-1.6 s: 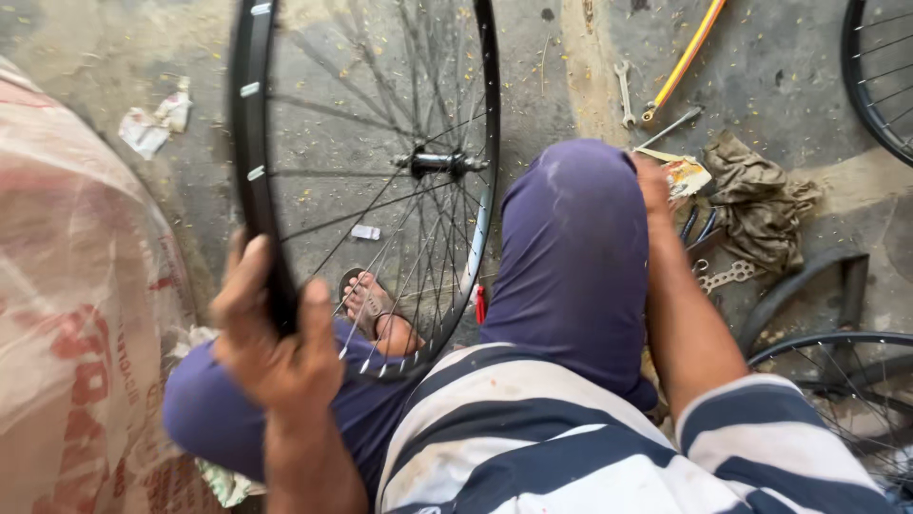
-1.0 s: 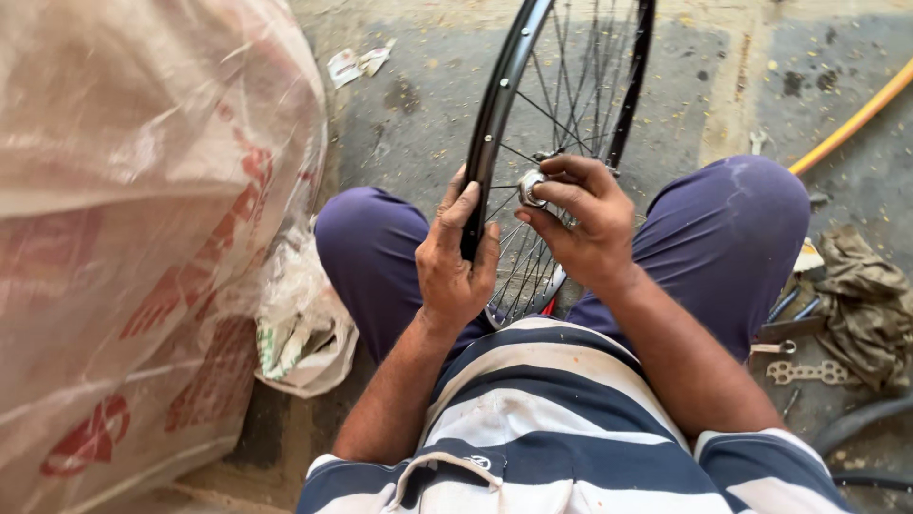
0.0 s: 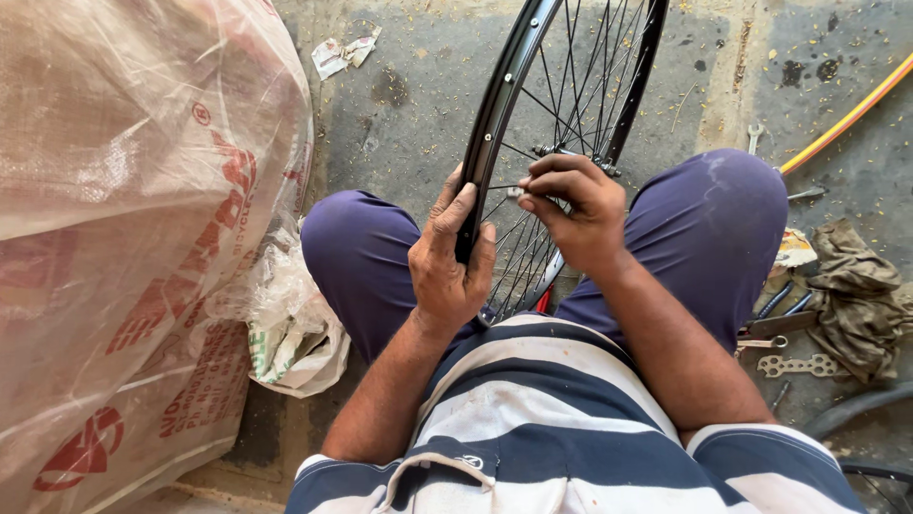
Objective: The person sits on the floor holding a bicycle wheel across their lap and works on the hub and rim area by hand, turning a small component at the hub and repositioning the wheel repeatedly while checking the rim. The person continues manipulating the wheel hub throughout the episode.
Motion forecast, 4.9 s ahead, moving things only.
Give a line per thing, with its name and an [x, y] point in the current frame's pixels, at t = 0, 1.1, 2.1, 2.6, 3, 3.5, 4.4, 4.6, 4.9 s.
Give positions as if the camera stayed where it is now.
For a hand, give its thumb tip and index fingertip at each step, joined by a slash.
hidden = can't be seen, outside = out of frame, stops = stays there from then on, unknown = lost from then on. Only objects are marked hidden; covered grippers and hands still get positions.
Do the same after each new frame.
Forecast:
black spoked bicycle wheel: [559, 150] [578, 113] [563, 111] [570, 118] [587, 110] [595, 110] [586, 126] stops
small round silver spoke wrench: [519, 190] [547, 211] [528, 194] [531, 183] [553, 186] [559, 200] hidden hidden hidden
left hand: [488, 224]/[469, 187] [532, 230]/[515, 188] [509, 220]/[495, 182] [504, 219]/[494, 180] [519, 218]/[511, 180] [536, 232]/[497, 184] [560, 240]/[492, 170] stops
right hand: [521, 201]/[531, 188] [558, 201]/[557, 182] [530, 209]/[532, 153] [506, 207]/[499, 172] [538, 182]/[547, 165] [538, 215]/[525, 179] [563, 205]/[575, 174] [546, 200]/[544, 178] [565, 204]/[593, 184]

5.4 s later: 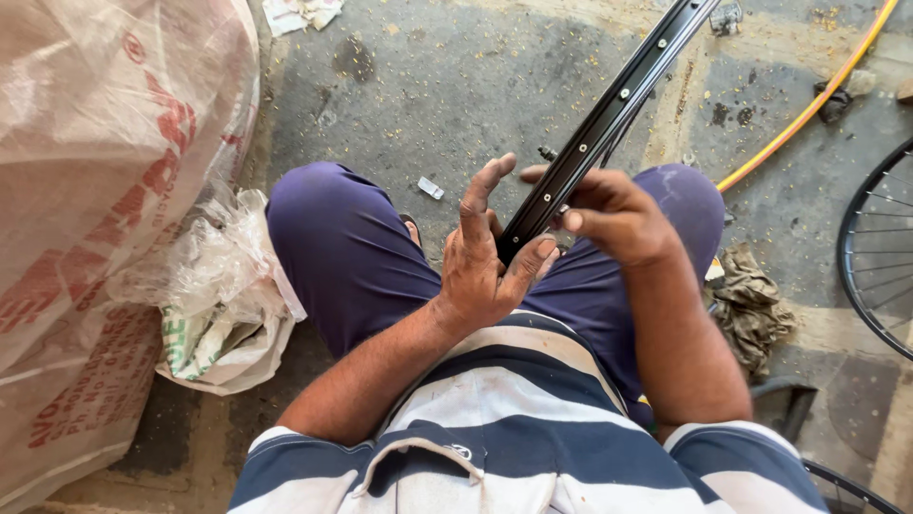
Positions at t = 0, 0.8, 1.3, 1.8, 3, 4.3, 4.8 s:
black spoked bicycle wheel: [596, 136] [600, 154] [614, 140] [610, 140] [613, 144] [603, 123] [609, 123]
small round silver spoke wrench: [562, 216] hidden hidden [580, 212] hidden [542, 189] [542, 202]
left hand: [550, 244]/[489, 162] [572, 243]/[512, 165] [567, 248]/[511, 168] [564, 247]/[512, 164] [569, 249]/[514, 164] [529, 221]/[521, 182] [534, 229]/[528, 189]
right hand: [542, 227]/[526, 193] [559, 199]/[566, 171] [559, 191]/[570, 164] [558, 226]/[572, 205] [563, 196]/[582, 181] [517, 195]/[530, 172] [521, 202]/[533, 168]

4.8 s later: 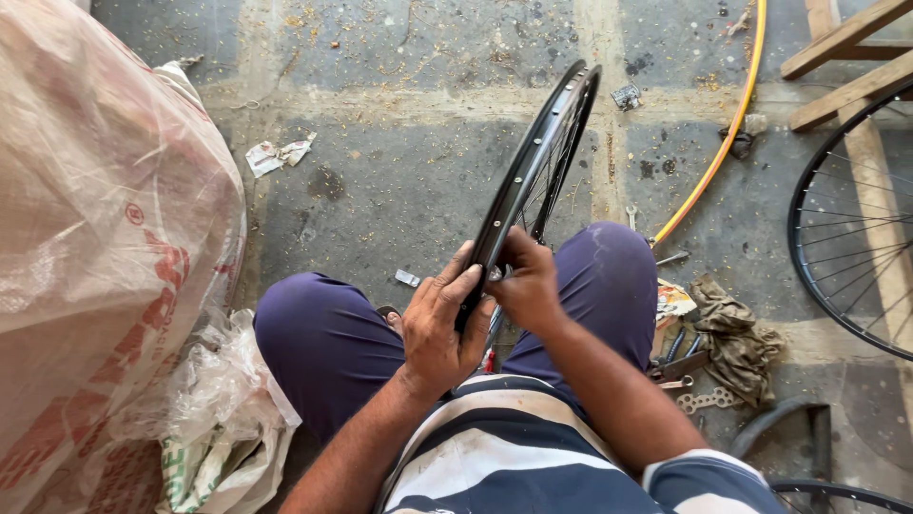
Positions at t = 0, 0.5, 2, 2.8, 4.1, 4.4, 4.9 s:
black spoked bicycle wheel: [528, 200] [530, 197] [543, 233] [520, 218] [523, 225] [523, 223] [530, 215]
small round silver spoke wrench: [495, 273] [423, 275] hidden [272, 215] [509, 256] [504, 257] [491, 272]
left hand: [488, 298]/[474, 265] [490, 297]/[476, 264] [301, 257]/[292, 262] [275, 215]/[258, 192] [478, 291]/[464, 258] [480, 294]/[467, 259] [492, 296]/[477, 261]
right hand: [482, 276]/[486, 245] [480, 274]/[477, 260] [566, 282]/[563, 266] [494, 284]/[512, 268] [495, 280]/[518, 259] [490, 280]/[513, 259] [503, 250]/[491, 244]

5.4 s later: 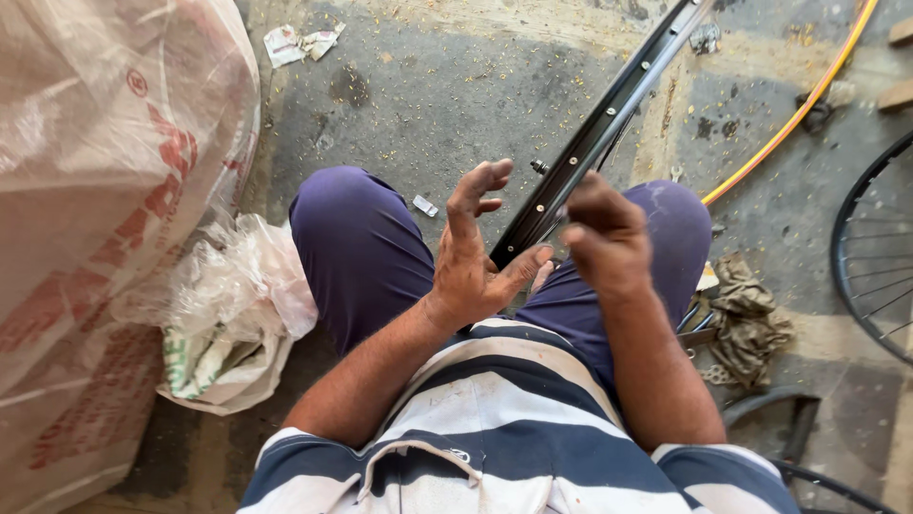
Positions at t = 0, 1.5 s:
black spoked bicycle wheel: [592, 150] [627, 151]
left hand: [550, 257]/[488, 168] [579, 271]/[526, 171]

